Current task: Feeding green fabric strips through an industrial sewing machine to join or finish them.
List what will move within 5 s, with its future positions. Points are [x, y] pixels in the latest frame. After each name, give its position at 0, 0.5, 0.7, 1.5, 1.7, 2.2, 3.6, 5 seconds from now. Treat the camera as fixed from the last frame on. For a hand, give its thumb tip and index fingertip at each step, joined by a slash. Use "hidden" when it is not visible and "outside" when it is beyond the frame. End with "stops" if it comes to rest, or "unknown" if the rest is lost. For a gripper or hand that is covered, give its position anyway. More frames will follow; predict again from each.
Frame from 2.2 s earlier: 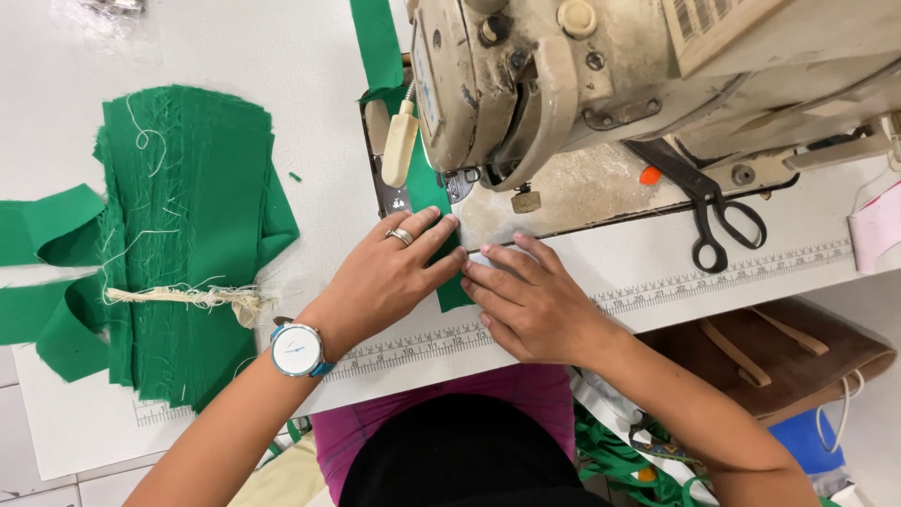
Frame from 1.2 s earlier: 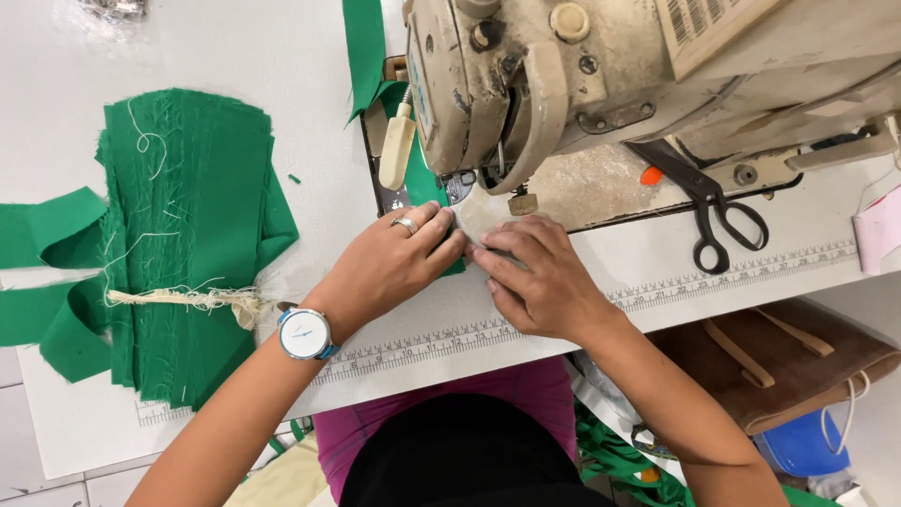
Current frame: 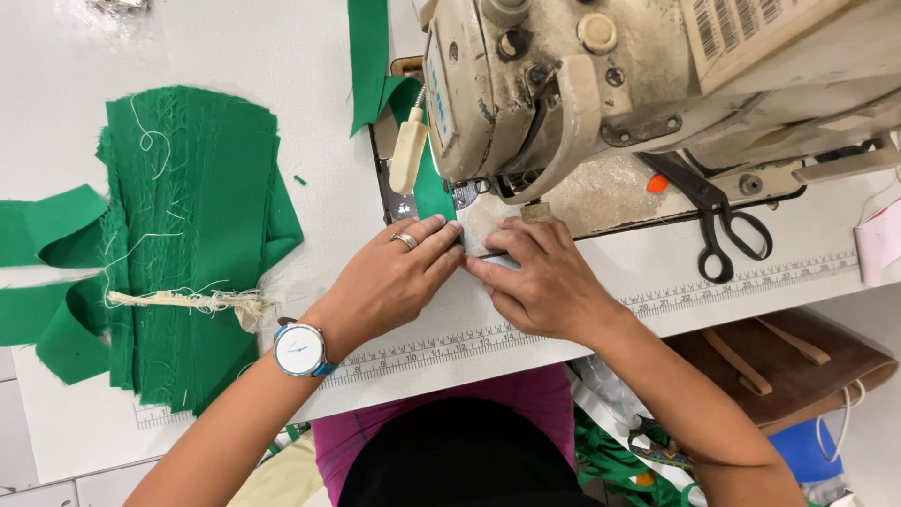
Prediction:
green fabric strip: [425, 166] [404, 90] [402, 74] [398, 47] stops
green fabric strip: hidden hidden hidden hidden [263, 186] [395, 331] [475, 327] [453, 295]
left hand: [448, 264]/[463, 248] [438, 248]/[451, 229] [433, 233]/[444, 212] [320, 153]/[319, 144] [249, 185]/[233, 175] [402, 341]/[376, 359] [418, 292]/[424, 291] [453, 264]/[464, 218]
right hand: [491, 284]/[472, 268] [487, 255]/[457, 230] [484, 241]/[449, 210] [507, 220]/[485, 192] [513, 213]/[493, 187] [436, 379]/[429, 324] [517, 331]/[494, 323] [456, 325]/[469, 303]

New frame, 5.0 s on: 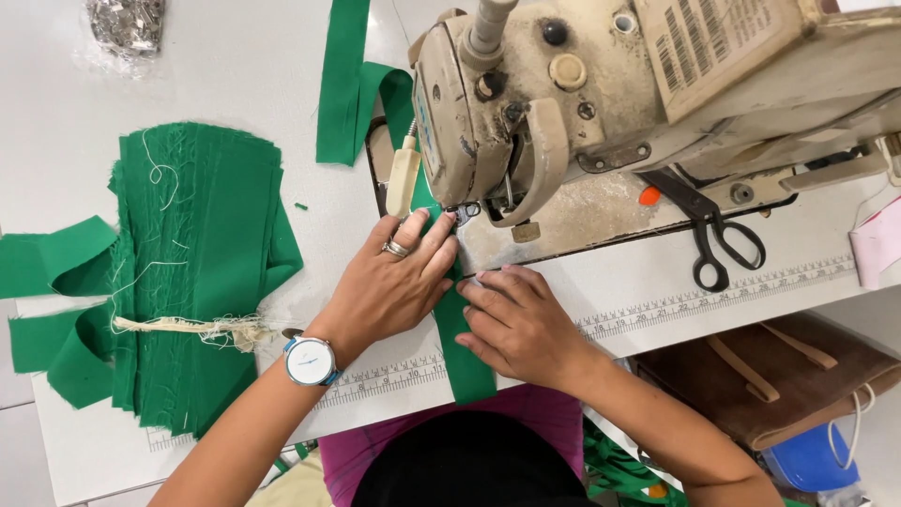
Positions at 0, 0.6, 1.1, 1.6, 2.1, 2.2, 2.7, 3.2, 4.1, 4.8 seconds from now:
green fabric strip: [453, 310] [454, 305] [452, 309] [455, 306] [457, 306] [456, 305] [453, 297] [456, 280] [445, 254] [438, 239]
left hand: [453, 279]/[461, 235] [450, 278]/[456, 228] [448, 279]/[457, 235] [446, 269]/[455, 236] [442, 275]/[462, 252] [441, 271]/[460, 248] [445, 255]/[464, 236] [466, 284]/[478, 275] [454, 281]/[468, 272] [460, 278]/[467, 252]
right hand: [456, 339]/[469, 317] [456, 328]/[471, 311] [455, 332]/[468, 312] [455, 325]/[467, 304] [461, 320]/[469, 298] [459, 315]/[467, 292] [466, 304]/[466, 265] [486, 344]/[487, 303] [473, 328]/[470, 291] [409, 371]/[387, 297]

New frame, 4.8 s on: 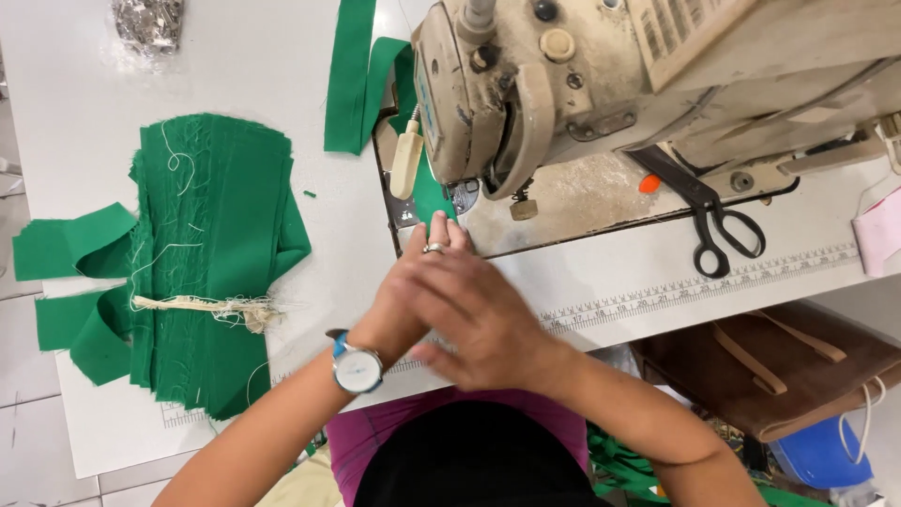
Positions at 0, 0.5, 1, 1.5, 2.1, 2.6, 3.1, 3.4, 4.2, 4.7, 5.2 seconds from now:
green fabric strip: [441, 232] [448, 229] [447, 217] [442, 218] [436, 210] [422, 188] [426, 178] [425, 175] [423, 172] [420, 169] [400, 76]
left hand: [462, 271]/[469, 245] [459, 286]/[467, 262] [477, 270]/[486, 258] [470, 279]/[474, 275] [468, 280]/[474, 271] [451, 245]/[462, 237] [455, 251]/[462, 245] [459, 266]/[463, 261] [460, 272]/[466, 262] [457, 278]/[464, 267] [448, 252]/[456, 240]
right hand: [409, 352]/[389, 281] [442, 323]/[434, 257] [501, 310]/[497, 277] [488, 339]/[483, 300] [482, 342]/[479, 306] [469, 306]/[467, 267] [476, 305]/[473, 265] [476, 314]/[473, 277] [475, 321]/[466, 282] [472, 323]/[467, 285] [470, 291]/[467, 255]

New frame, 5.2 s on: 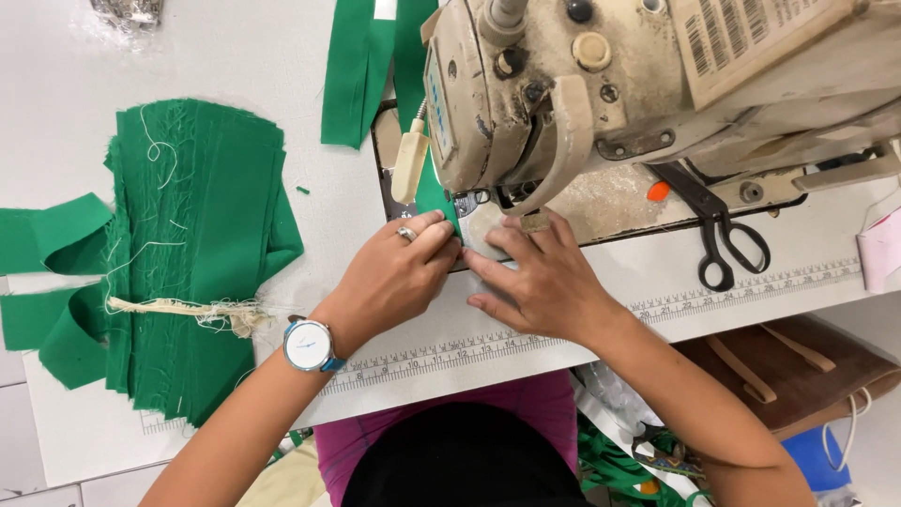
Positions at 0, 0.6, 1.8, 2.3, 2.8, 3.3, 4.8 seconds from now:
green fabric strip: [411, 70] [419, 50] [413, 73] stops
green fabric strip: hidden hidden [445, 393] [480, 318] [476, 312] [482, 316] [460, 310]
left hand: [452, 256]/[460, 243] [435, 217]/[435, 205] [396, 361]/[358, 337] [399, 298]/[413, 278] [401, 270]/[412, 268] [422, 277]/[425, 280] [452, 278]/[475, 251]
right hand: [473, 298]/[471, 260] [460, 257]/[445, 209] [454, 410]/[456, 388] [526, 316]/[517, 310] [528, 312]/[506, 303] [530, 312]/[506, 304] [512, 242]/[464, 224]

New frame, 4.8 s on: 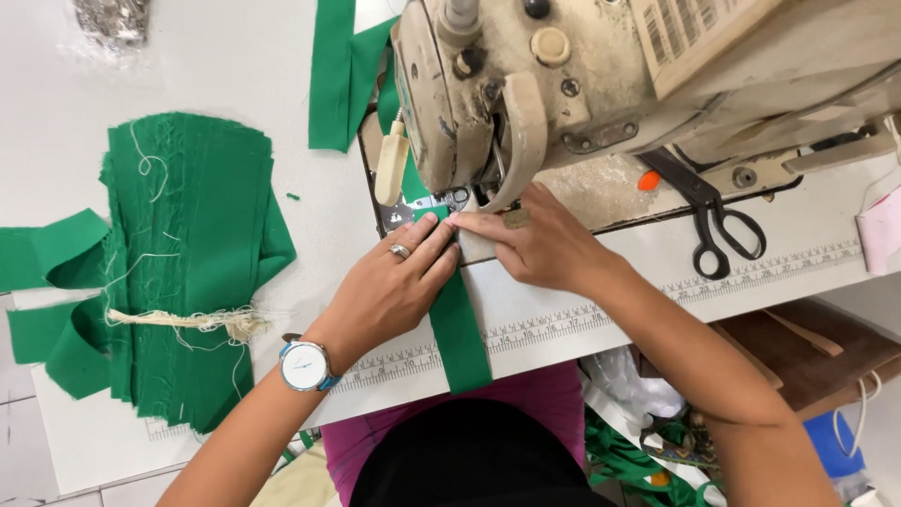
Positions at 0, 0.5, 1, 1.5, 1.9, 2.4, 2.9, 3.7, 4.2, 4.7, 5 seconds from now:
green fabric strip: [452, 303] [452, 298] [452, 298] [451, 296] [449, 289] [454, 288] [446, 279] [449, 282] [446, 279] [437, 251] [431, 225]
left hand: [444, 272]/[465, 244] [444, 266]/[462, 237] [441, 259]/[456, 230] [440, 257]/[456, 228] [437, 248]/[450, 222] [452, 256]/[464, 241] [451, 272]/[464, 258] [460, 257]/[465, 244] [460, 288]/[465, 275] [459, 274]/[465, 264] [461, 256]/[465, 246]
right hand: [501, 234]/[452, 218] [507, 209]/[440, 203] [490, 218]/[442, 196] [493, 215]/[444, 198] [492, 215]/[443, 195] [499, 215]/[446, 199] [484, 235]/[445, 227] [495, 221]/[447, 203] [485, 245]/[444, 240] [484, 242]/[442, 232] [490, 230]/[445, 215]

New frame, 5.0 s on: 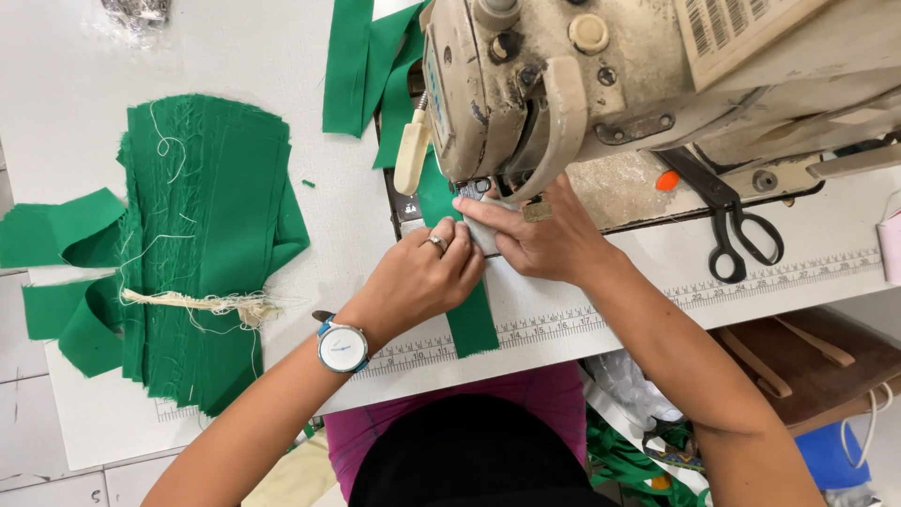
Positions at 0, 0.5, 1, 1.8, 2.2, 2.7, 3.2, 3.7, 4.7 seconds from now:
green fabric strip: [442, 218] [434, 186] [435, 187] [436, 183] [433, 168] [431, 168] [431, 167] [430, 156] [414, 83]
left hand: [471, 251]/[475, 240] [466, 227]/[472, 215] [471, 244]/[477, 235] [470, 252]/[475, 247] [467, 226]/[474, 222] [475, 244]/[477, 239] [468, 257]/[472, 250] [463, 248]/[470, 228] [446, 228]/[452, 193]
right hand: [501, 226]/[456, 208] [511, 219]/[465, 200] [507, 219]/[457, 197] [501, 231]/[459, 215] [510, 221]/[465, 200] [500, 222]/[462, 207] [501, 236]/[461, 228] [505, 224]/[455, 208] [510, 220]/[468, 202]

